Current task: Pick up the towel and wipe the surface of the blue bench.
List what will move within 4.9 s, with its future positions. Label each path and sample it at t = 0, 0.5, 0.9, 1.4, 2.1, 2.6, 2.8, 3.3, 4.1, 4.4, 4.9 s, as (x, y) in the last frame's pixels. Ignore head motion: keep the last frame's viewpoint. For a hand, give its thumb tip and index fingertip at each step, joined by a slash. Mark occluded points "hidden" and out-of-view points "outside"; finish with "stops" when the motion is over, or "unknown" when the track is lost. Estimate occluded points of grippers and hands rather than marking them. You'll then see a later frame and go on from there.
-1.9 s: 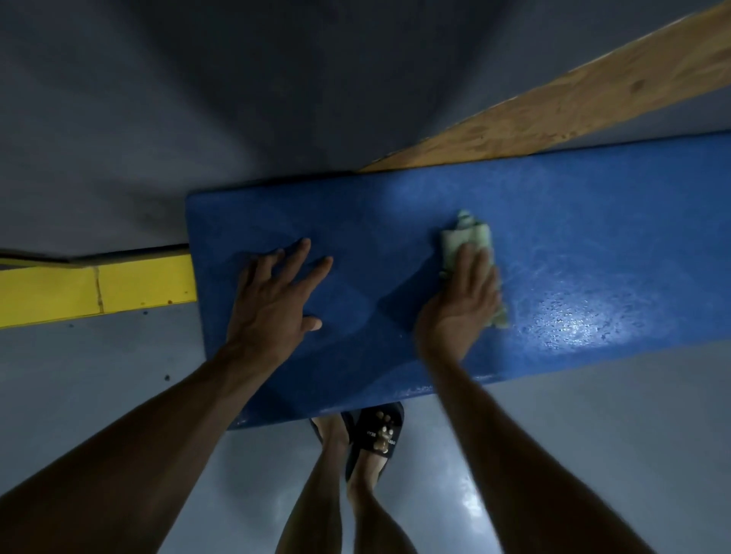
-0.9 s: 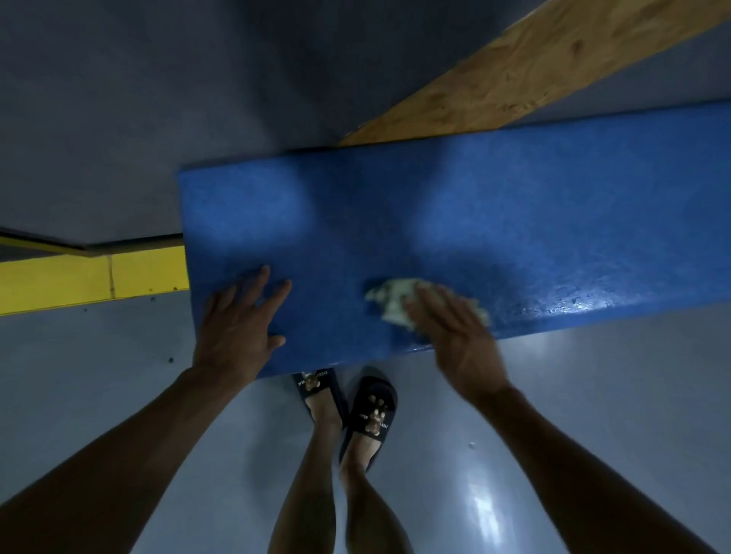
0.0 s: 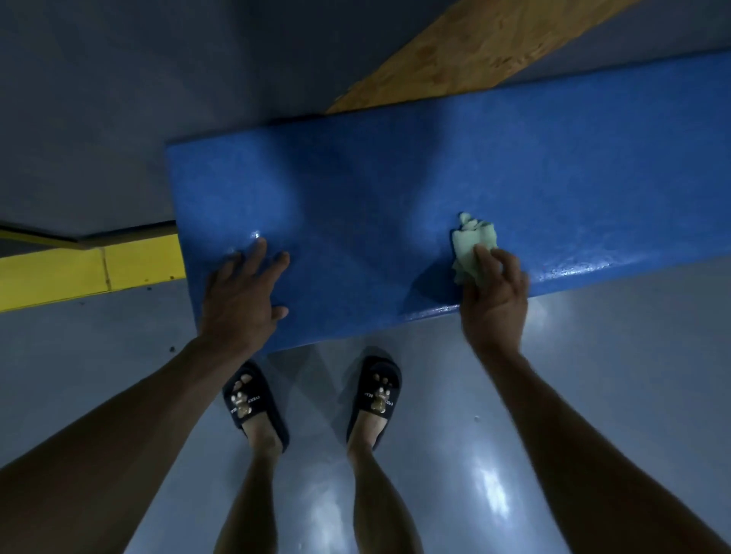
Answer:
light green towel: (473, 248) (438, 256) (303, 313) (316, 293) (273, 276) (314, 225) (254, 252) (236, 229) (307, 137) (293, 127) (307, 127)
left hand: (283, 310)/(281, 252) (229, 305)/(235, 261) (205, 314)/(212, 275) (207, 317)/(212, 276) (205, 326)/(209, 269) (204, 323)/(210, 270) (203, 323)/(211, 269) (202, 326)/(211, 274) (207, 323)/(211, 272) (207, 331)/(211, 277) (205, 334)/(207, 279)
right hand: (471, 284)/(477, 251) (446, 294)/(447, 260) (304, 348)/(306, 315) (306, 316)/(319, 289) (273, 314)/(283, 287) (307, 259)/(325, 242) (272, 284)/(263, 256) (264, 264)/(242, 231) (340, 167)/(317, 139) (298, 156)/(301, 133) (335, 164)/(316, 120)

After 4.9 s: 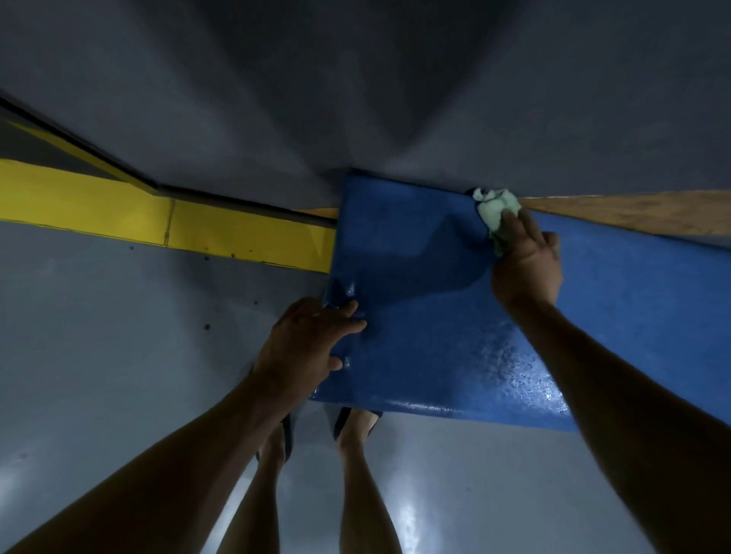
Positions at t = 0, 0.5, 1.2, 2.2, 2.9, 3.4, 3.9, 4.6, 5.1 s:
light green towel: (497, 214) (370, 219) (346, 238) (327, 277) (351, 260) (374, 319) (325, 372) (308, 370) (398, 405)
left hand: (336, 381)/(356, 326) (340, 366)/(358, 317) (342, 358)/(362, 310) (337, 369)/(356, 320) (290, 379)/(309, 352) (295, 387)/(312, 358) (289, 398)/(304, 391) (251, 432)/(269, 423) (263, 428)/(282, 417)
right hand: (510, 259)/(508, 212) (411, 243)/(385, 213) (380, 260)/(361, 230) (369, 289)/(329, 271) (394, 264)/(355, 245) (421, 316)/(379, 304) (368, 374)/(325, 365) (341, 365)/(314, 355) (431, 426)/(405, 399)

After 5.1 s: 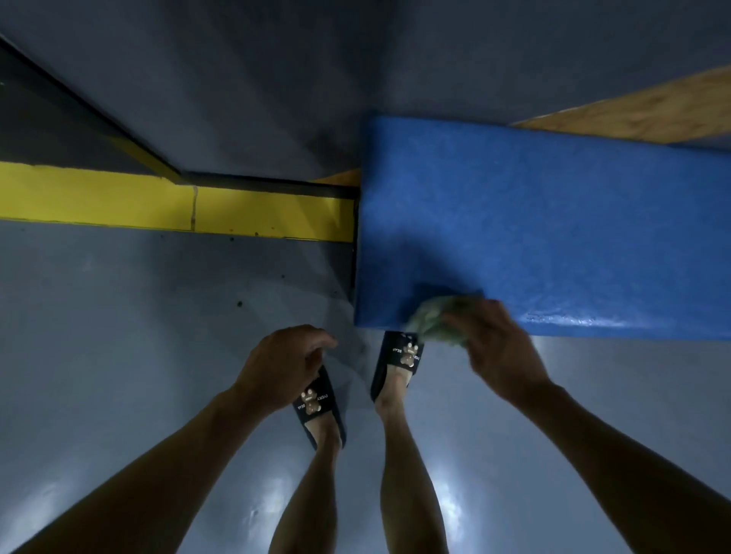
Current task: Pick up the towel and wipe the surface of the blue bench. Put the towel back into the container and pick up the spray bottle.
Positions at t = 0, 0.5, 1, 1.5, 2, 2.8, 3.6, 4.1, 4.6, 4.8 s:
light green towel: (440, 319) (356, 315) (501, 286) (352, 318) (519, 289) outside outside outside outside outside
left hand: (319, 346)/(335, 338) (321, 349)/(336, 342) (325, 350)/(339, 342) (284, 360)/(304, 350) (510, 306)/(513, 290) unknown
right hand: (473, 334)/(447, 311) (370, 344)/(368, 306) (493, 310)/(508, 290) (368, 338)/(348, 310) (704, 335)/(674, 275) unknown

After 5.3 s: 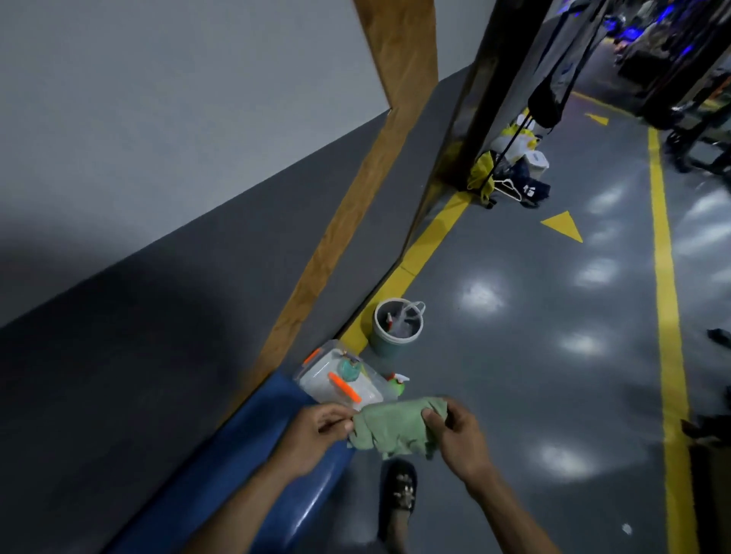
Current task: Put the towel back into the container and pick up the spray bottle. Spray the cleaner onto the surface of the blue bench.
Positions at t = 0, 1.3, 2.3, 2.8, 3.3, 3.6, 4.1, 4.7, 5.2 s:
light green towel: (396, 427) (366, 401) stops
translucent teal spray bottle: (348, 368) (348, 368) (351, 381) (340, 366) (334, 408) (328, 436) (346, 436) (409, 400) (433, 420)
left hand: (346, 429)/(353, 422) (331, 407)/(336, 400) (337, 337)/(336, 338) (332, 318)/(333, 319) (264, 406)/(272, 417) (227, 464)/(251, 498) (249, 490)/(284, 512) (312, 483)/(333, 485) (341, 506)/(358, 506)
right hand: (425, 416)/(426, 420) (360, 364)/(362, 356) (345, 343)/(343, 347) (348, 348)/(325, 326) (307, 411)/(314, 416) (289, 465)/(312, 441) (314, 480)/(312, 469) (380, 398)/(370, 403) (399, 420)/(393, 420)

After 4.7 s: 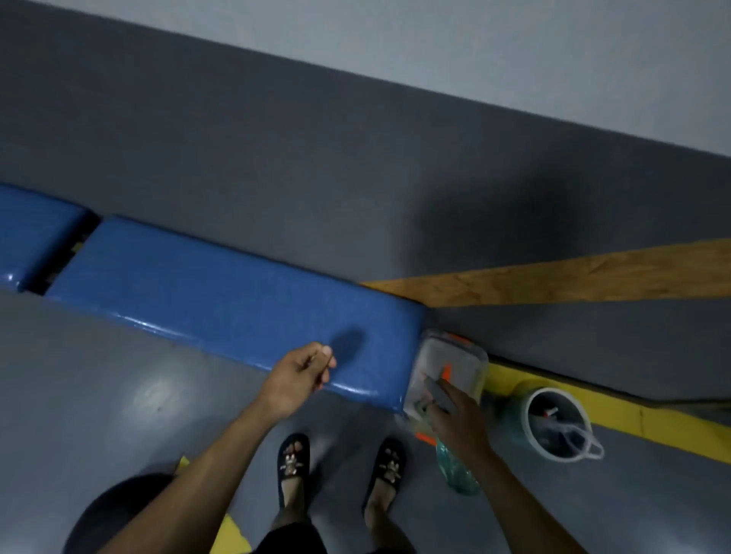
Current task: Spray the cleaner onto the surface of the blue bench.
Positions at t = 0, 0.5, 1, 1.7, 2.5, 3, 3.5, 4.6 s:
translucent teal spray bottle: (452, 452) (448, 494) (447, 436) (411, 437) (357, 388) (301, 405) (313, 312) (231, 319)
left hand: (327, 348)/(331, 369) (321, 388)/(326, 407) (313, 383)/(324, 400) (274, 387)/(287, 403) (164, 347)/(177, 352) (122, 338)/(136, 340) (120, 282)/(141, 288) outside
right hand: (429, 400)/(420, 390) (423, 441)/(421, 434) (431, 387)/(427, 381) (379, 403)/(378, 395) (327, 344)/(329, 334) (264, 361)/(270, 356) (285, 273)/(285, 275) (194, 276)/(196, 278)

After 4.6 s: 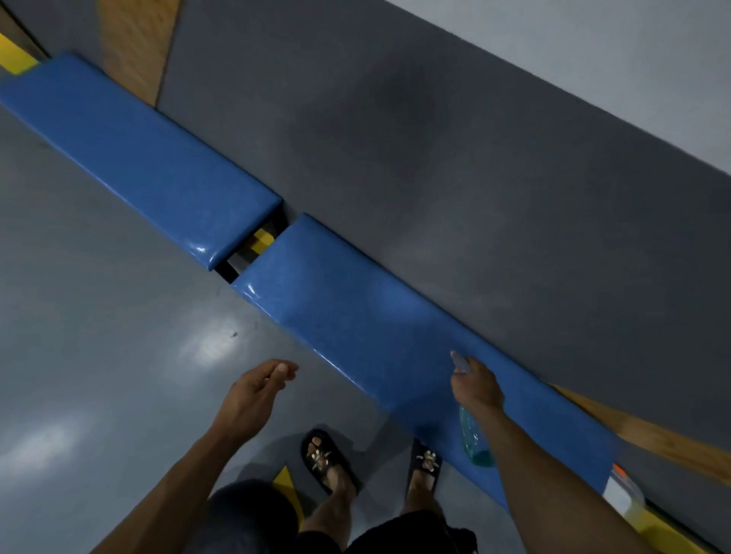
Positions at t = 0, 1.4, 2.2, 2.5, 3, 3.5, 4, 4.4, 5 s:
translucent teal spray bottle: (474, 425) (366, 352) (325, 304) (256, 332) (269, 286) (245, 268) (202, 251) (189, 236) (192, 209)
left hand: (281, 365)/(297, 371) (226, 257)/(243, 268) (144, 219)/(166, 233) (103, 217)/(126, 231) (92, 215)/(117, 229) (98, 168)/(118, 183) (52, 164)/(75, 178) (10, 141)/(33, 155) outside/(3, 146)
right hand: (461, 371)/(454, 368) (341, 318)/(337, 320) (320, 269)/(317, 267) (245, 296)/(251, 298) (268, 245)/(273, 243) (234, 237)/(235, 236) (183, 226)/(190, 222) (181, 202)/(196, 204) (195, 169)/(210, 166)

